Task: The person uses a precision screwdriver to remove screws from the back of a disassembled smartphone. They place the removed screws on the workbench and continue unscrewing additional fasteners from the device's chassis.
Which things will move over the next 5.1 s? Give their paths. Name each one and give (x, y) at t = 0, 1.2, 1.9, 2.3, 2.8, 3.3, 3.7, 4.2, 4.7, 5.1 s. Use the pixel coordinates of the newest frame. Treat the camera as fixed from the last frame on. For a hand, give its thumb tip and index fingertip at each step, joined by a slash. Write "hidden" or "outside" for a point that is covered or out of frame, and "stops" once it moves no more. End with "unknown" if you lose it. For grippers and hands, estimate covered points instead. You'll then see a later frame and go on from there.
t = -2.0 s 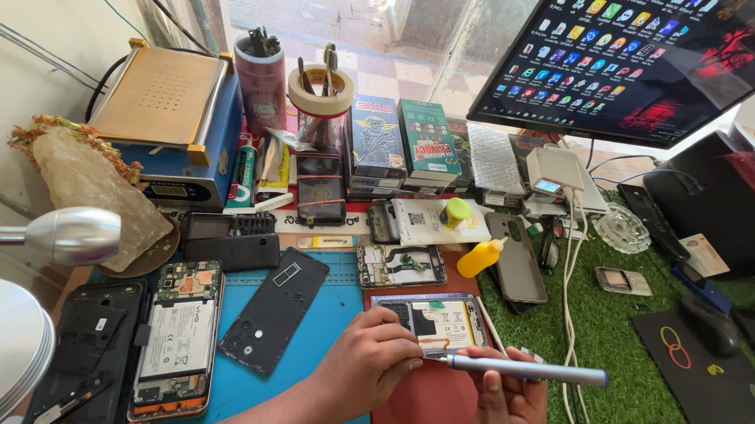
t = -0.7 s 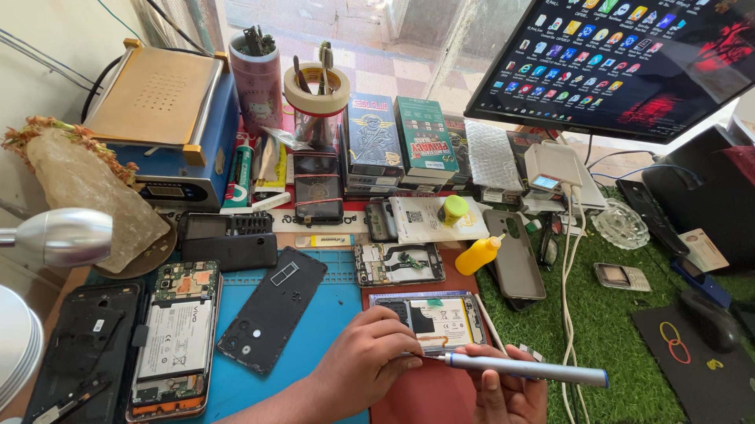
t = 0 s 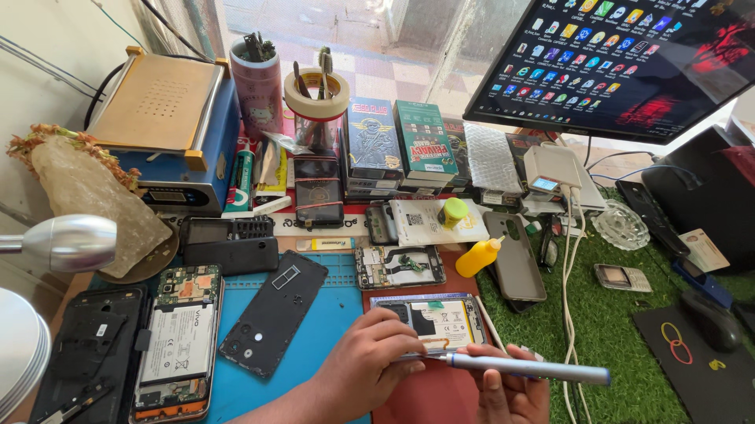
silver precision screwdriver with blue cap: (526, 367) (568, 347) (545, 334) (548, 335) (546, 336) (537, 328) (613, 361) (562, 355) (565, 358) (531, 353)
left hand: (420, 369)/(422, 351) (411, 363)/(408, 316) (409, 365)/(406, 315) (408, 366)/(406, 314) (407, 366)/(405, 306) (407, 366)/(404, 307) (309, 283)/(307, 280) (274, 294)/(276, 297) (311, 301)/(311, 294) (420, 343)/(414, 335)
right hand: (497, 372)/(513, 347) (536, 352)/(557, 330) (517, 345)/(532, 327) (519, 346)/(530, 330) (516, 345)/(529, 329) (516, 346)/(523, 325) (574, 362)/(585, 347) (539, 364)/(547, 346) (541, 366)/(548, 348) (514, 360)/(518, 346)

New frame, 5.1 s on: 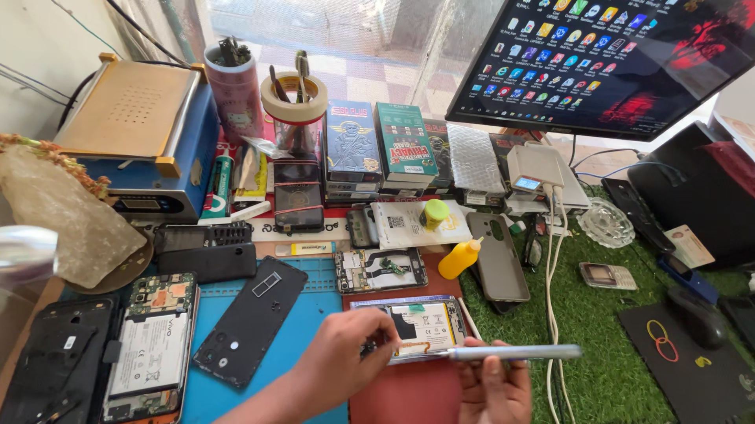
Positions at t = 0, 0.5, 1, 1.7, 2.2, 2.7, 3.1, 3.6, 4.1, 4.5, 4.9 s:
silver precision screwdriver with blue cap: (512, 352) (501, 360) (499, 361) (495, 364) (467, 355) (465, 355) (459, 354) (430, 346) (432, 345) (444, 341) (455, 341)
left hand: (396, 348)/(390, 340) (396, 360)/(399, 337) (396, 361)/(401, 333) (390, 372)/(393, 313) (386, 370)/(388, 307) stops
right hand: (495, 361)/(499, 346) (476, 365)/(486, 349) (475, 365)/(485, 351) (461, 367)/(475, 348) (437, 365)/(454, 339) (436, 365)/(450, 339) (430, 362)/(440, 340) (410, 358)/(418, 338) (411, 357)/(420, 336) (420, 357)/(427, 336) (428, 355)/(437, 337)

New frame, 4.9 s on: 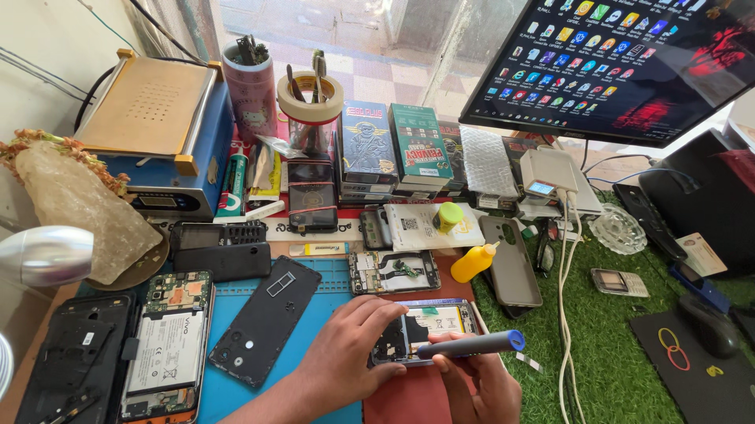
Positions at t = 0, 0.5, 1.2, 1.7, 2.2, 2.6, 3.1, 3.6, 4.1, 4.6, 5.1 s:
silver precision screwdriver with blue cap: (468, 345) (462, 325) (473, 325) (479, 327) (478, 326) (458, 323) (319, 315) (302, 325) (473, 342) (481, 344) (484, 345)
left hand: (400, 372)/(402, 308) (401, 371)/(392, 283) (399, 373)/(391, 331) (394, 352)/(390, 338) (395, 350)/(392, 338) (372, 346)/(369, 336) unknown
right hand: (441, 358)/(450, 340) (436, 335)/(447, 316) (454, 340)/(459, 319) (467, 338)/(470, 323) (464, 337)/(469, 320) (442, 331)/(444, 319) (304, 321)/(310, 311) (292, 336)/(301, 318) (455, 352)/(463, 334) (460, 353)/(468, 334) (462, 354)/(471, 335)

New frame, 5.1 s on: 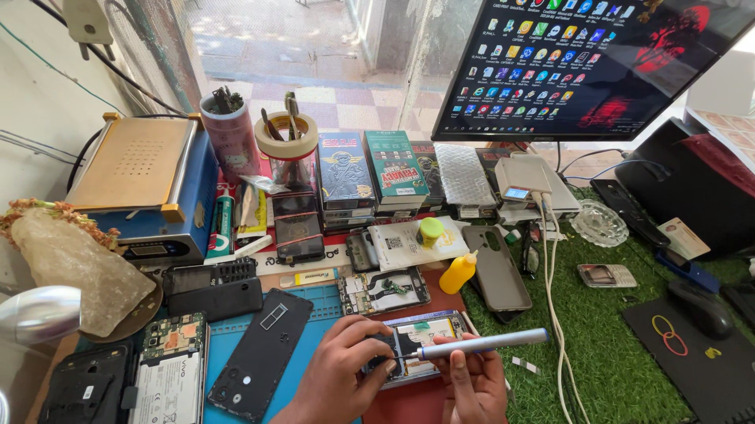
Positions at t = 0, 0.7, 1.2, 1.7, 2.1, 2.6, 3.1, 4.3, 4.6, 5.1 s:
silver precision screwdriver with blue cap: (480, 344) (437, 356) (431, 354) (416, 347) (403, 349) (405, 346) (406, 345) (500, 340) (500, 337) (494, 336)
left hand: (391, 370)/(385, 359) (398, 396)/(386, 323) (396, 394)/(386, 324) (392, 391)/(385, 324) (386, 383)/(383, 319) (387, 380)/(382, 312) (385, 382)/(379, 308) (378, 383)/(371, 307) (366, 353)/(363, 303) (361, 337)/(358, 298)
right hand: (460, 355)/(466, 336) (411, 372)/(423, 343) (407, 370)/(418, 342) (393, 367)/(402, 344) (381, 369)/(391, 347) (384, 367)/(395, 342) (384, 365)/(394, 342) (477, 346)/(486, 332) stops

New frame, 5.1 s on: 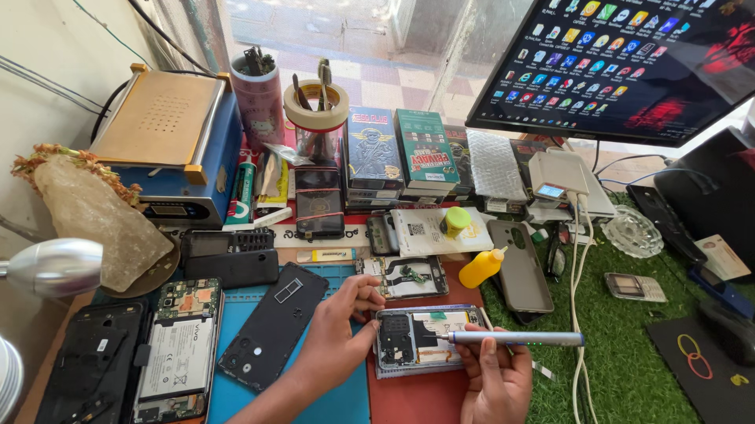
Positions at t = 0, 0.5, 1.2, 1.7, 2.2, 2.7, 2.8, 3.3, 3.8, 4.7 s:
silver precision screwdriver with blue cap: (513, 338) (459, 301) (441, 301) (487, 298) (524, 298) (530, 301) (529, 301) (545, 311) (525, 326) (482, 344)
left hand: (378, 324)/(378, 284) (378, 324)/(377, 286) (374, 323)/(379, 297) (377, 324)/(379, 298) (377, 320)/(381, 299) (379, 320)/(375, 306) (378, 320)/(375, 308) (379, 323)/(379, 307) (381, 325)/(379, 309) (287, 326)/(303, 317)
right hand: (493, 342)/(501, 331) (461, 321)/(472, 311) (443, 325)/(458, 313) (477, 320)/(480, 317) (512, 318)/(501, 316) (520, 319)/(508, 314) (519, 318)/(507, 314) (544, 326)/(532, 312) (515, 335)/(512, 321) (464, 354)/(466, 335)

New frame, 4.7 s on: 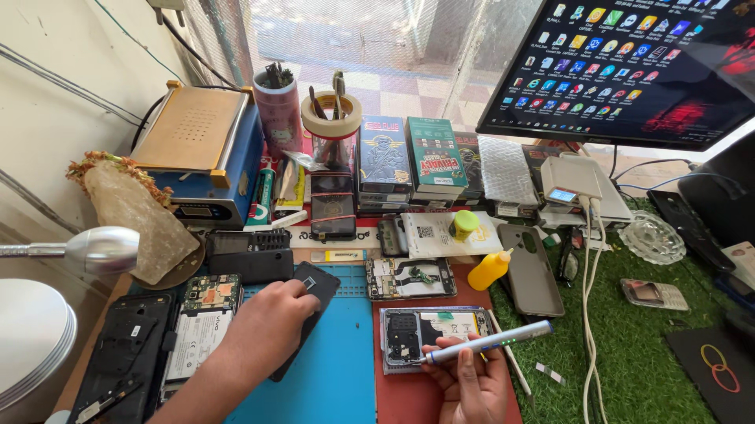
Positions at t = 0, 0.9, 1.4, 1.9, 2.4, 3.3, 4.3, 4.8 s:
silver precision screwdriver with blue cap: (486, 343) (508, 372) (507, 374) (507, 375) (509, 375) (478, 317) (471, 318) (463, 318)
left hand: (295, 317)/(310, 309) (394, 359)/(401, 354) (398, 362)/(405, 357) (399, 361)/(406, 357) (401, 363)/(407, 354) (439, 405)/(415, 356) (440, 403)/(414, 354) (427, 390)/(415, 355)
right hand: (468, 351)/(471, 334) (484, 374)/(490, 358) (482, 374)/(487, 358) (481, 374)/(488, 358) (483, 373)/(488, 359) (447, 332)/(458, 309) (442, 331)/(452, 309) (435, 332)/(446, 310)

